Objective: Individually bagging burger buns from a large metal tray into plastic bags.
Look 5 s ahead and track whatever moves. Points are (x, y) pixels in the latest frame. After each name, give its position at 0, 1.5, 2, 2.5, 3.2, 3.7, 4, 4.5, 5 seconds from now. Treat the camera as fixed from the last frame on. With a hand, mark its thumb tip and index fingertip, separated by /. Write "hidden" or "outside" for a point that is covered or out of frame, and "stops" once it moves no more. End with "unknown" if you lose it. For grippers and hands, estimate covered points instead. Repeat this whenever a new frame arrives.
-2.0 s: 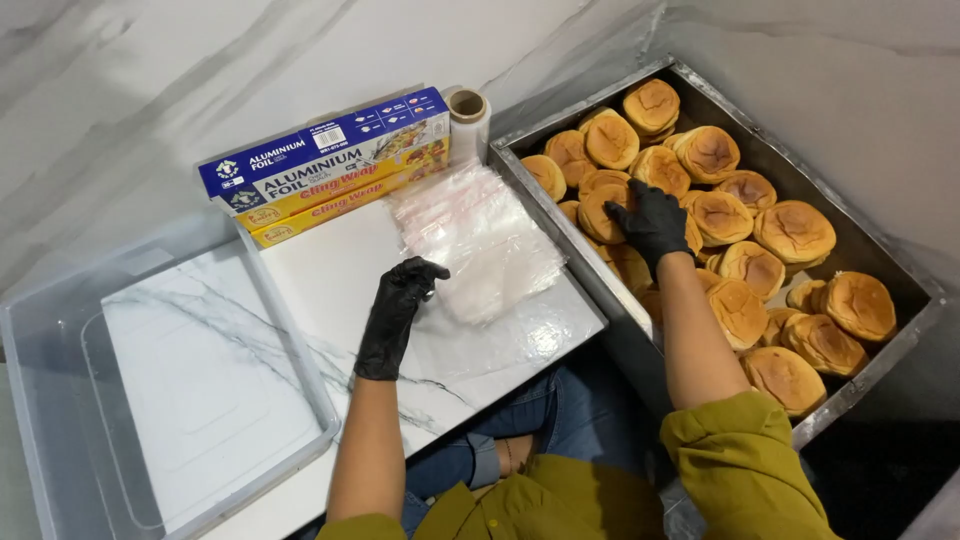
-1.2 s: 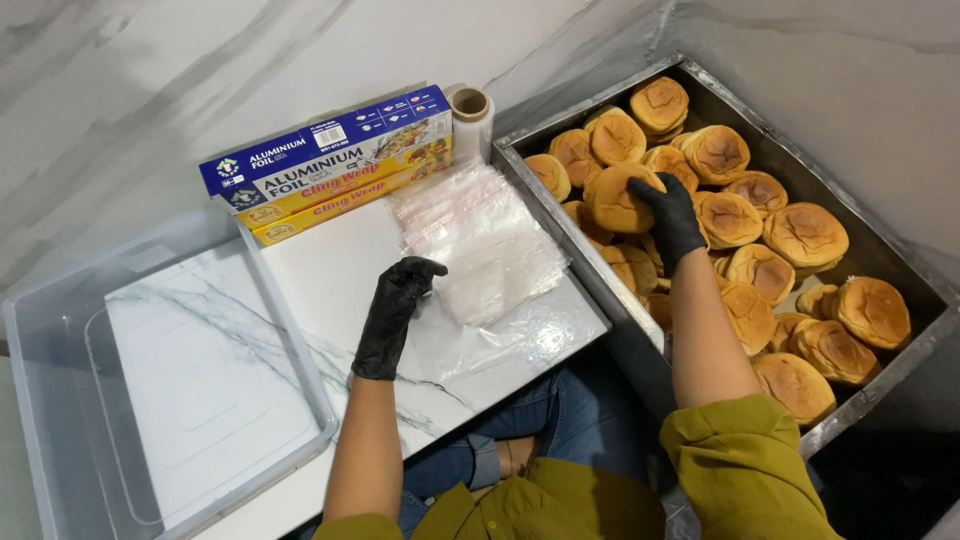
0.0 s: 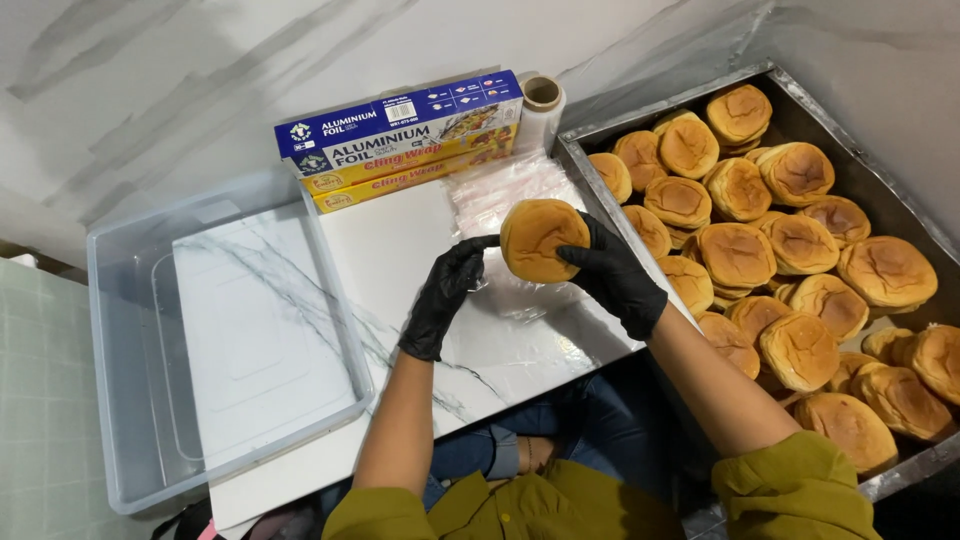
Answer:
golden burger bun: (543, 241) (529, 251) (536, 258) (530, 255) (527, 255) (530, 256) (529, 257) (524, 263) (519, 261)
clear plastic bag: (507, 318) (510, 335) (515, 345) (507, 335) (509, 333) (509, 330) stops
left hand: (480, 257)/(496, 240) (517, 275)/(507, 270) (525, 277)/(521, 276) (511, 267)/(508, 269) (505, 267)/(497, 266) (488, 271)/(483, 276) (487, 266)/(485, 278) (487, 257)/(485, 261) (492, 255)/(489, 253)
right hand: (562, 251)/(562, 208) (542, 273)/(555, 208) (543, 252)/(547, 217) (568, 226)/(552, 211) (540, 278)/(545, 215) (537, 275)/(546, 216) (536, 278)/(545, 217) (533, 266)/(534, 225) (543, 271)/(541, 217)

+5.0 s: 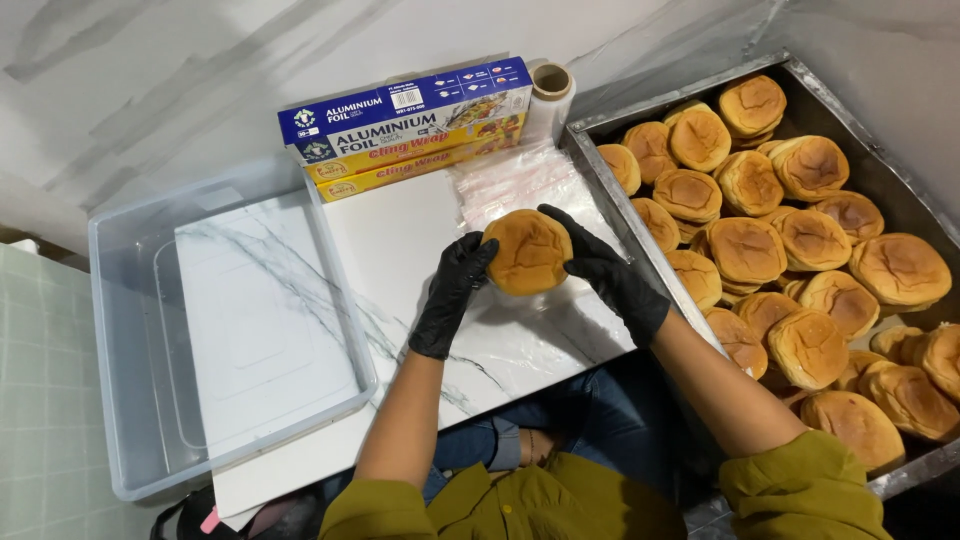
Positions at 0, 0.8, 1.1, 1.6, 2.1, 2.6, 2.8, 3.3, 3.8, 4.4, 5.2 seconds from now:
golden burger bun: (526, 252) (584, 195) (562, 217) (544, 229) (544, 226) (544, 234) (543, 243) (536, 250) (537, 276) (563, 226) (534, 230)
clear plastic bag: (513, 315) (534, 324) (540, 328) (534, 317) (531, 312) (527, 311) (529, 307) (533, 303) (535, 303) (543, 258) (518, 257)
left hand: (499, 246)/(496, 243) (516, 278)/(522, 271) (519, 292)/(525, 276) (512, 276)/(514, 257) (498, 257)/(499, 252) (494, 254)/(501, 254) (495, 251)/(499, 249) (492, 246)/(495, 239) (505, 250)/(502, 237) (433, 221)/(456, 209) (560, 215)/(548, 228)
right hand: (551, 263)/(550, 207) (602, 205)/(615, 179) (573, 234)/(590, 163) (553, 252)/(553, 199) (539, 270)/(552, 198) (553, 248)/(553, 207) (553, 250)/(547, 220) (533, 296)/(531, 225) (541, 267)/(532, 254) (586, 214)/(579, 197) (559, 226)/(567, 196)

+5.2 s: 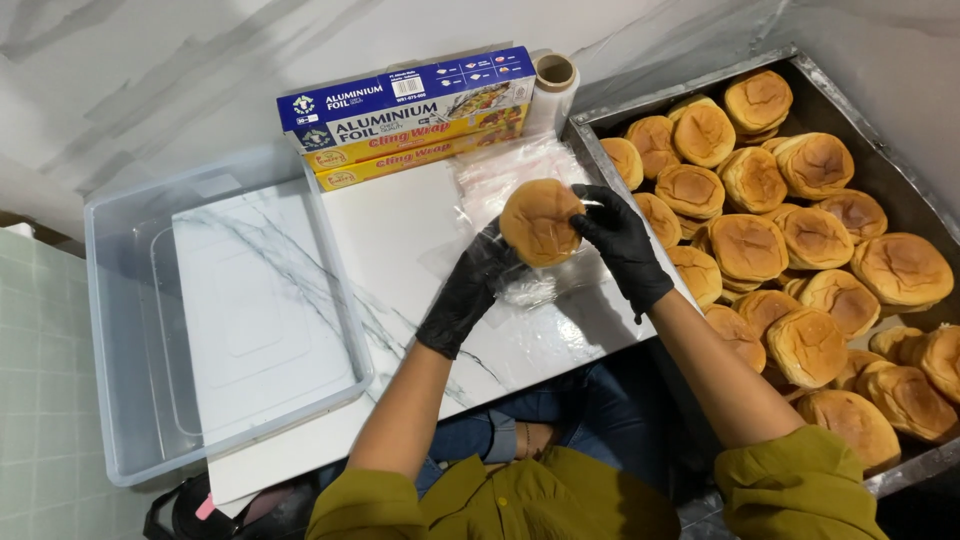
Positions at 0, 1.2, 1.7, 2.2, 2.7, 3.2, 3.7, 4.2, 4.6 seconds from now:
golden burger bun: (542, 222) (529, 240) (520, 240) (536, 243) (523, 248) (535, 257) (525, 258) (516, 257) (511, 258)
left hand: (569, 208)/(557, 220) (508, 254)/(507, 225) (488, 239)/(502, 227) (511, 245)/(523, 231) (495, 249)/(504, 238) (503, 255)/(508, 239) (507, 254)/(514, 241) (517, 252)/(539, 244) (509, 242)/(545, 245)
right hand: (567, 219)/(576, 189) (561, 225)/(575, 212) (566, 230)/(575, 223) (579, 216)/(597, 207) (622, 196)/(612, 194) (572, 235)/(589, 210) (577, 237)/(578, 238) (571, 229)/(566, 235) (575, 241)/(560, 238)

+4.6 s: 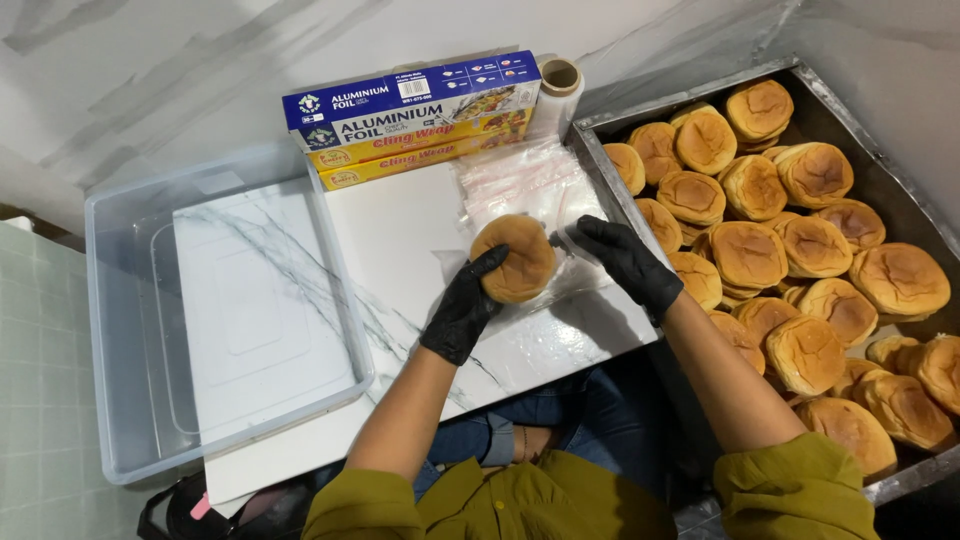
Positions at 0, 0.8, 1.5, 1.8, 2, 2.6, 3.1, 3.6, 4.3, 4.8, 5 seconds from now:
golden burger bun: (513, 258) (540, 258) (527, 241) (528, 242) (528, 248) (522, 238) (547, 252) (546, 251) (537, 249) (552, 251) (564, 237)
clear plastic bag: (519, 260) (545, 257) (542, 241) (545, 242) (543, 245) (534, 236) (547, 249) (546, 248) (540, 244) (552, 244) (564, 230)
left hand: (512, 242)/(548, 245) (511, 242)/(515, 230) (499, 237)/(498, 212) (494, 236)/(493, 211) (497, 237)/(496, 207) (489, 235)/(485, 204) (508, 259)/(500, 224) (514, 260)/(500, 222) (497, 235)/(495, 211) (481, 228)/(489, 209) (525, 260)/(515, 228)
right hand: (577, 242)/(563, 238) (592, 218)/(604, 207) (587, 217)/(610, 173) (608, 209)/(615, 194) (622, 213)/(620, 207) (580, 234)/(578, 206) (585, 219)/(582, 213) (596, 211)/(591, 209) (582, 223)/(589, 222) (596, 214)/(602, 216) (610, 207)/(619, 210)

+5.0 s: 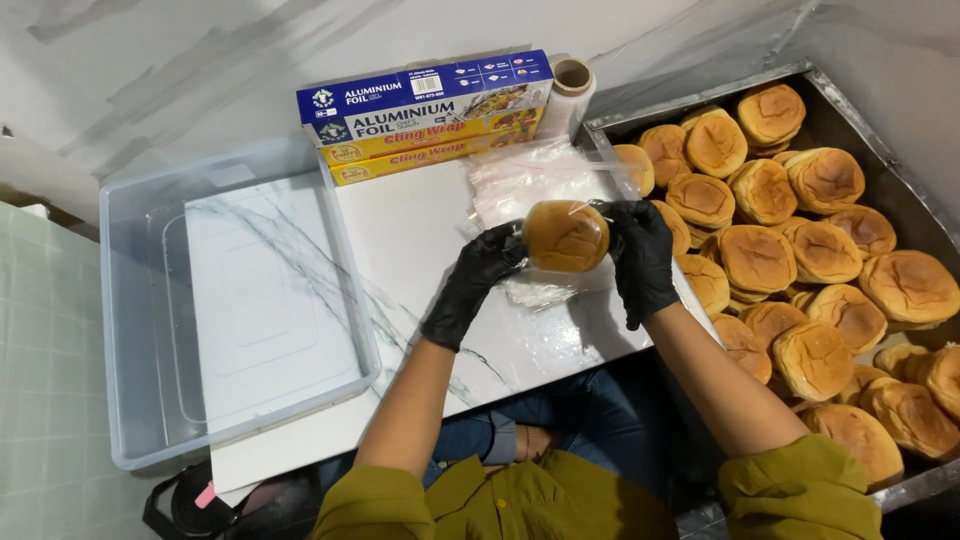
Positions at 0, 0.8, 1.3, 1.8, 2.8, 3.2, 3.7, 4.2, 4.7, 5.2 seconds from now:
golden burger bun: (566, 235) (549, 249) (526, 236) (513, 227) (536, 248) (533, 258) (538, 249) (551, 235) (570, 216) (560, 225)
clear plastic bag: (566, 228) (549, 239) (526, 227) (507, 221) (536, 241) (535, 249) (539, 239) (555, 223) (580, 196) (566, 207)
left hand: (526, 258)/(516, 226) (543, 257)/(528, 218) (522, 245)/(504, 220) (505, 236)/(490, 214) (531, 258)/(517, 226) (488, 223)/(484, 214) (492, 228)/(479, 210) (511, 239)/(497, 216) (514, 250)/(510, 245) (510, 242)/(502, 233)
right hand: (612, 205)/(621, 209) (594, 214)/(601, 218) (608, 203)/(608, 194) (572, 236)/(573, 230) (547, 256)/(554, 222) (541, 266)/(548, 235) (547, 258)/(557, 230) (558, 239)/(568, 216) (581, 223)/(591, 201) (563, 229)/(576, 208)

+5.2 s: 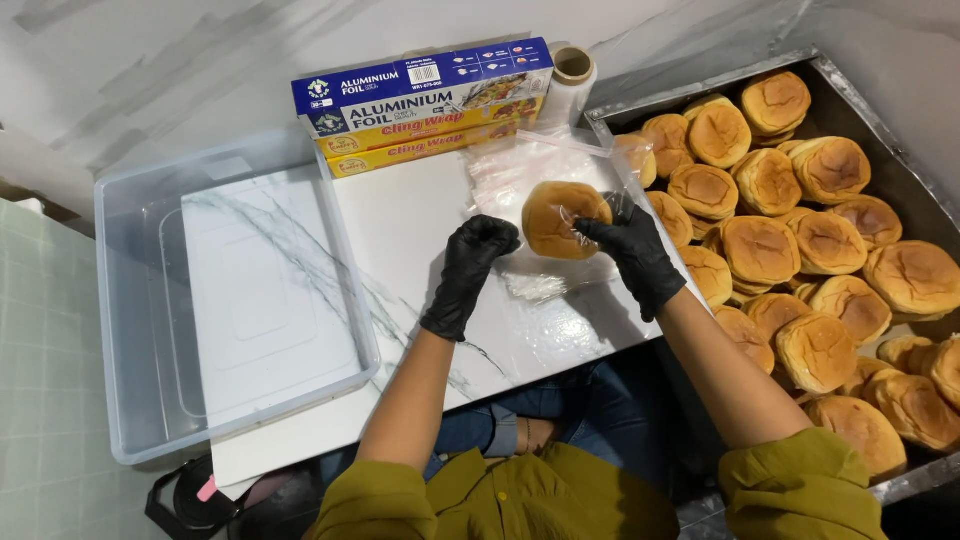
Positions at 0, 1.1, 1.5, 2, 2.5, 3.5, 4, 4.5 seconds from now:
golden burger bun: (566, 220) (538, 238) (540, 239) (552, 225) (545, 229) (548, 217) (542, 222) (544, 228)
clear plastic bag: (571, 202) (538, 225) (540, 224) (552, 226) (545, 231) (548, 218) (542, 221) (544, 228)
left hand: (513, 237)/(505, 229) (521, 222)/(514, 206) (517, 224)/(511, 207) (538, 244)/(522, 217) (517, 227)/(518, 210) (506, 229)/(505, 213) (501, 224)/(504, 220) (500, 219)/(498, 226)
right hand: (569, 224)/(581, 204) (582, 204)/(578, 197) (571, 208)/(570, 202) (560, 244)/(573, 217) (565, 239)/(571, 204) (586, 229)/(589, 212) (594, 215)/(594, 209) (588, 214)/(594, 216)

